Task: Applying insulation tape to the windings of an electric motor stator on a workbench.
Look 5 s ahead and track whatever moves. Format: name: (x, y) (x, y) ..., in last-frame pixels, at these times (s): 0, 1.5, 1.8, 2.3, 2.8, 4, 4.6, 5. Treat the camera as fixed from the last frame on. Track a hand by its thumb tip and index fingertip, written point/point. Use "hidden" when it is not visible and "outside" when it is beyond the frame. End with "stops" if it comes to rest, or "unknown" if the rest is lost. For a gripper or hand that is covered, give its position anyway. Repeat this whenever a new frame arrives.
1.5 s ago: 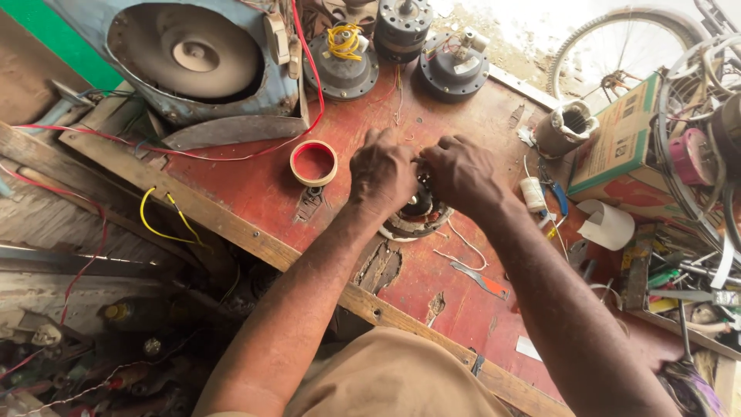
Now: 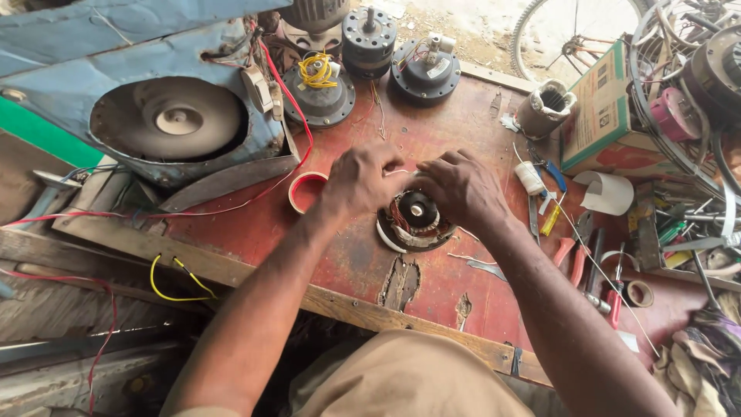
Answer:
motor stator with copper windings: (416, 213) (409, 212) (410, 215) (404, 212) (403, 210) (393, 189) (393, 189) (390, 179)
masking tape roll with red core: (309, 193) (309, 193) (309, 193) (309, 193) (309, 193) (289, 183) (300, 158) (324, 147)
left hand: (408, 173)/(406, 165) (412, 172)/(409, 176) (418, 174)/(416, 177) (411, 174)/(412, 177) (415, 177)/(410, 174) (317, 207)/(301, 196) (314, 175)/(306, 174) (345, 167)/(340, 168)
right hand: (417, 182)/(420, 169) (433, 178)/(436, 194) (427, 175)/(429, 177) (425, 189)/(435, 191) (443, 186)/(431, 180) (446, 180)/(436, 179) (425, 176)/(427, 165) (417, 166)/(414, 154)

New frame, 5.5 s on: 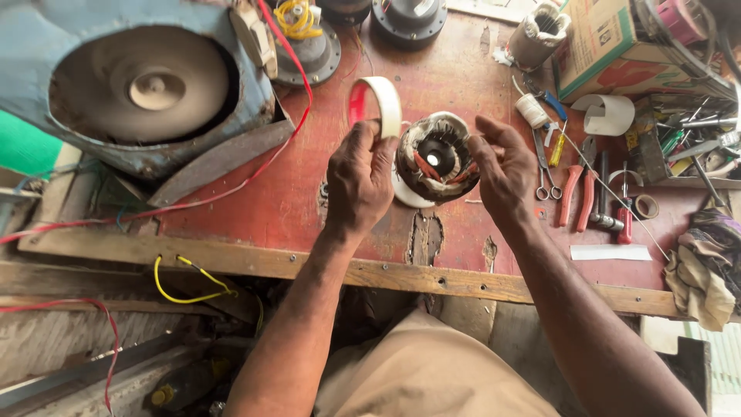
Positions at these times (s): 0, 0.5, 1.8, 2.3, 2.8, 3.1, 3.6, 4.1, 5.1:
masking tape roll with red core: (373, 109) (474, 162) (523, 162) (507, 164) (510, 167) (506, 170) (517, 178) (486, 168) (483, 151)
strip of masking tape: hidden hidden hidden hidden hidden hidden hidden (532, 179) (504, 176)
left hand: (391, 136)/(384, 132) (467, 195)/(474, 176) (518, 199)/(518, 178) (512, 193)/(519, 176) (518, 195)/(525, 177) (524, 189)/(517, 180) (532, 196)/(515, 177) (510, 179)/(490, 168) (516, 189)/(508, 177)
right hand: (477, 139)/(477, 121) (484, 182)/(508, 145) (529, 184)/(537, 165) (532, 169)/(551, 163) (544, 169)/(571, 159) (529, 164)/(557, 163) (533, 159)/(554, 143) (560, 172)/(564, 153) (505, 164)/(499, 169)

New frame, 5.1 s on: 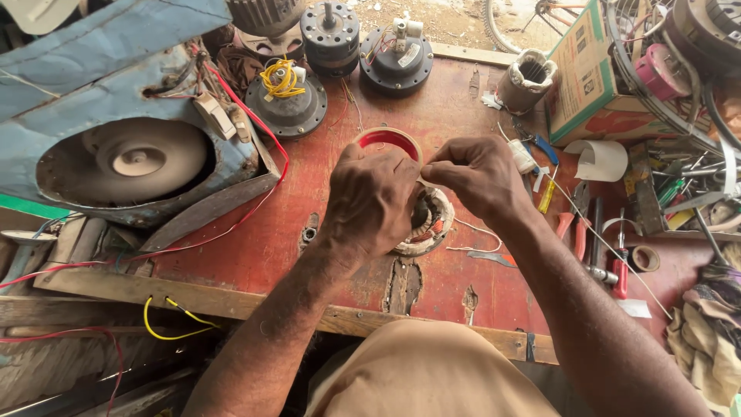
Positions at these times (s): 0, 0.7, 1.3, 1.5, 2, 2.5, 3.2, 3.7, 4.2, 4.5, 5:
motor stator with copper windings: (417, 218) (417, 218) (417, 218) (417, 218) (417, 218) (417, 218) (423, 205) (426, 208) (426, 208) (430, 203) (426, 199)
masking tape roll with red core: (386, 154) (315, 189) stops
strip of masking tape: (421, 178) (429, 178) (422, 165) (418, 159) (417, 164) (419, 167) (427, 172) hidden hidden hidden hidden
left hand: (422, 189)/(414, 178) (365, 173)/(348, 143) (400, 166)/(380, 130) (398, 160)/(378, 133) (395, 162)/(381, 138) (396, 160)/(377, 140) (418, 170)/(414, 171) (420, 180)/(421, 167) (418, 180)/(419, 168) (426, 172)/(424, 169) (439, 171)/(427, 168)
right hand: (428, 168)/(428, 173) (435, 203)/(419, 166) (453, 172)/(448, 135) (445, 162)/(451, 139) (449, 159)/(448, 148) (445, 167)/(452, 152) (437, 175)/(443, 178) (438, 176)/(450, 180) (436, 184)/(450, 186) (444, 183)/(444, 176) (450, 186)/(453, 199)

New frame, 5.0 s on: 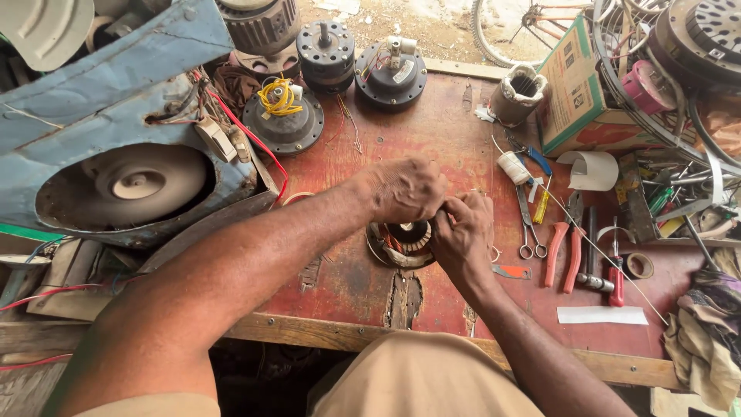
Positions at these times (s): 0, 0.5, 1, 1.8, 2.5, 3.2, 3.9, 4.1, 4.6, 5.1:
left hand: (424, 193)/(412, 190) (400, 191)/(398, 195) (395, 194)/(391, 190) (398, 195)/(401, 191) (401, 185)/(397, 187) (390, 198)/(397, 194) (379, 200)/(394, 192) (368, 186)/(391, 182) (377, 202)/(382, 179) (376, 199)/(374, 180)
right hand: (436, 206)/(439, 219) (423, 208)/(429, 203) (407, 194)/(398, 177) (421, 196)/(426, 194) (424, 189)/(431, 190) (422, 209)/(418, 203) (418, 207)/(421, 190) (392, 211)/(387, 193) (387, 202)/(387, 197) (405, 167)/(402, 162)

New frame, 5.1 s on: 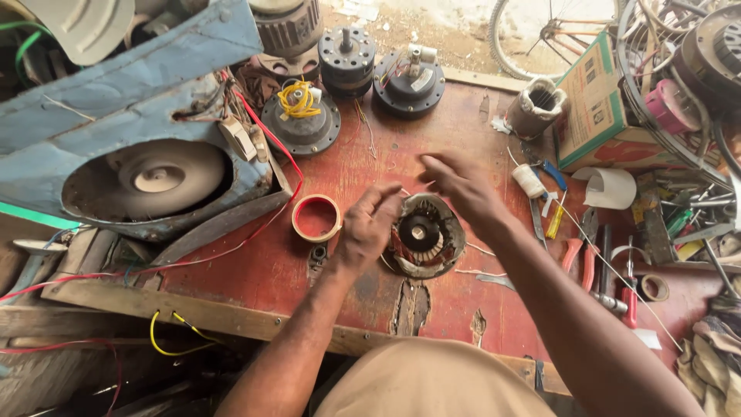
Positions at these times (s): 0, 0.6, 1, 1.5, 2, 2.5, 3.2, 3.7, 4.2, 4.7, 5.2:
left hand: (397, 198)/(395, 178) (425, 193)/(425, 185) (424, 193)/(425, 186) (440, 212)/(435, 199) (421, 199)/(419, 196) (436, 204)/(433, 200) (411, 199)/(406, 198) (392, 198)/(387, 176) (398, 208)/(400, 190) (421, 208)/(409, 197) (410, 195)/(405, 190)
right hand: (428, 166)/(423, 160) (441, 195)/(441, 191) (445, 202)/(436, 193) (445, 210)/(439, 206) (441, 207)/(446, 197) (452, 210)/(446, 204) (431, 205)/(429, 191) (454, 192)/(442, 174) (442, 203)/(436, 187) (442, 207)/(435, 192) (451, 204)/(443, 193)

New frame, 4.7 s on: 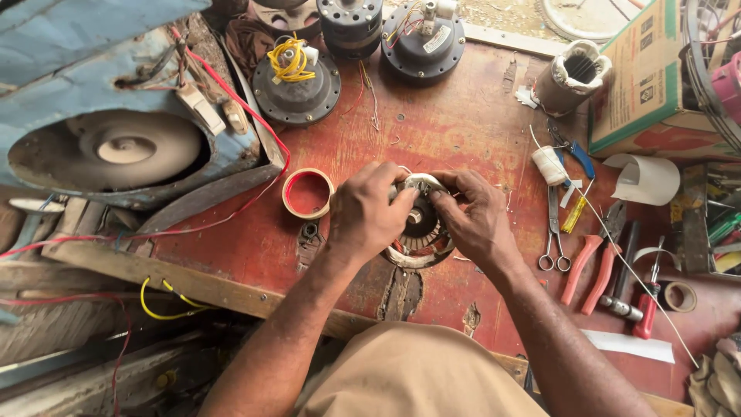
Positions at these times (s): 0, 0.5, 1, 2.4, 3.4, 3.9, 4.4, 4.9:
motor stator with copper windings: (417, 220) (421, 219) (429, 216) (440, 220) (443, 221) (444, 222) (450, 224) (451, 222)
left hand: (413, 190)/(403, 176) (406, 175)/(403, 169) (389, 166)/(388, 164) (413, 179)/(434, 180) (418, 179)/(412, 172) (416, 180)/(421, 178) (421, 183)/(420, 178) (423, 183)/(419, 175)
right hand: (435, 193)/(432, 176) (446, 191)/(441, 179) (460, 187)/(449, 183) (454, 184)/(457, 163) (455, 184)/(462, 182) (442, 184)/(463, 189) stops

